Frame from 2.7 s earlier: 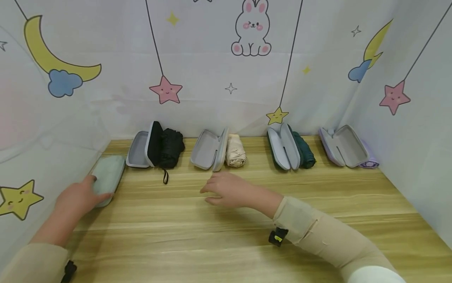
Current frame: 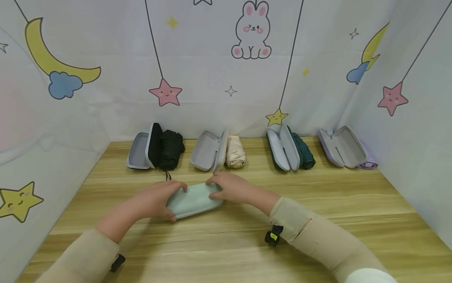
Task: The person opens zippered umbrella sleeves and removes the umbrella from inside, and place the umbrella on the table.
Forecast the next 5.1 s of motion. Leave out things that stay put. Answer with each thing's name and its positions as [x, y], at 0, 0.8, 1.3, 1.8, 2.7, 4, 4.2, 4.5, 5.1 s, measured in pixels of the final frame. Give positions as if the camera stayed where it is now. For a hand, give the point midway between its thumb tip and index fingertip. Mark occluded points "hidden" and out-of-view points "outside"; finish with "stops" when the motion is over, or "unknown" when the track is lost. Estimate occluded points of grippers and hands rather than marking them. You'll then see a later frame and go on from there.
mint green zippered umbrella case: [195, 200] [227, 197] [244, 195] [252, 194] [248, 196] [245, 198] [247, 197] [251, 196] [251, 199]
left hand: [179, 204] [211, 200] [227, 199] [235, 198] [213, 187] [211, 190] [210, 195] [211, 200] [220, 203]
right hand: [204, 189] [235, 187] [251, 187] [254, 187] [257, 193] [252, 194] [253, 194] [255, 195] [248, 199]

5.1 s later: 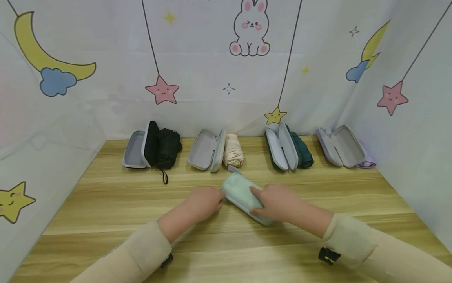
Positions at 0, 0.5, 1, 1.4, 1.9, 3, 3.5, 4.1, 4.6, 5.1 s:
mint green zippered umbrella case: [249, 199] [243, 200] [238, 202] [235, 201] [234, 200] [234, 200] [234, 201] [234, 200] [234, 201] [234, 206]
left hand: [217, 203] [215, 203] [210, 207] [209, 216] [210, 226] [214, 189] [232, 175] [235, 175] [234, 178] [234, 182]
right hand: [246, 199] [240, 205] [239, 208] [234, 208] [232, 207] [219, 229] [223, 235] [237, 239] [249, 239] [250, 232]

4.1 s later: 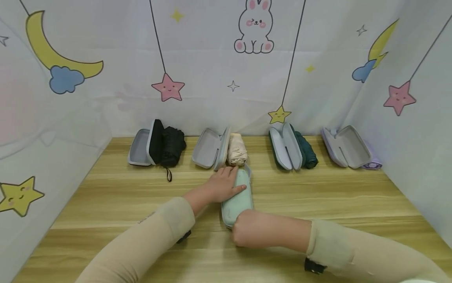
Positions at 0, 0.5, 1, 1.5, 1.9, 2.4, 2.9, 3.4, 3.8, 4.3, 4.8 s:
right hand: [239, 238] [251, 238] [253, 231] [256, 212] [254, 202] [253, 196] [250, 192] [227, 213] [219, 235] [223, 224] [239, 208]

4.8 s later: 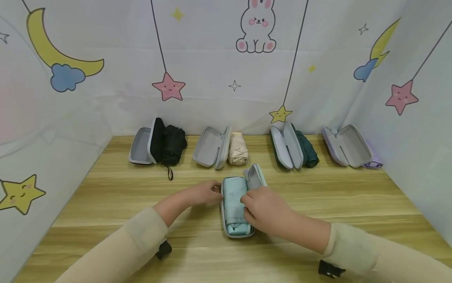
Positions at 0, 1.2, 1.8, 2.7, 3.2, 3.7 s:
mint green zippered umbrella case: [242, 204] [247, 199] [243, 200] [229, 200] stops
light teal folded umbrella: [237, 206] [239, 203] [246, 188] [278, 186] [272, 198] [272, 200]
left hand: [219, 191] [217, 203] [214, 186] [202, 181] [201, 182] [195, 181]
right hand: [241, 207] [226, 194] [235, 176] [266, 172] [259, 187] [259, 189]

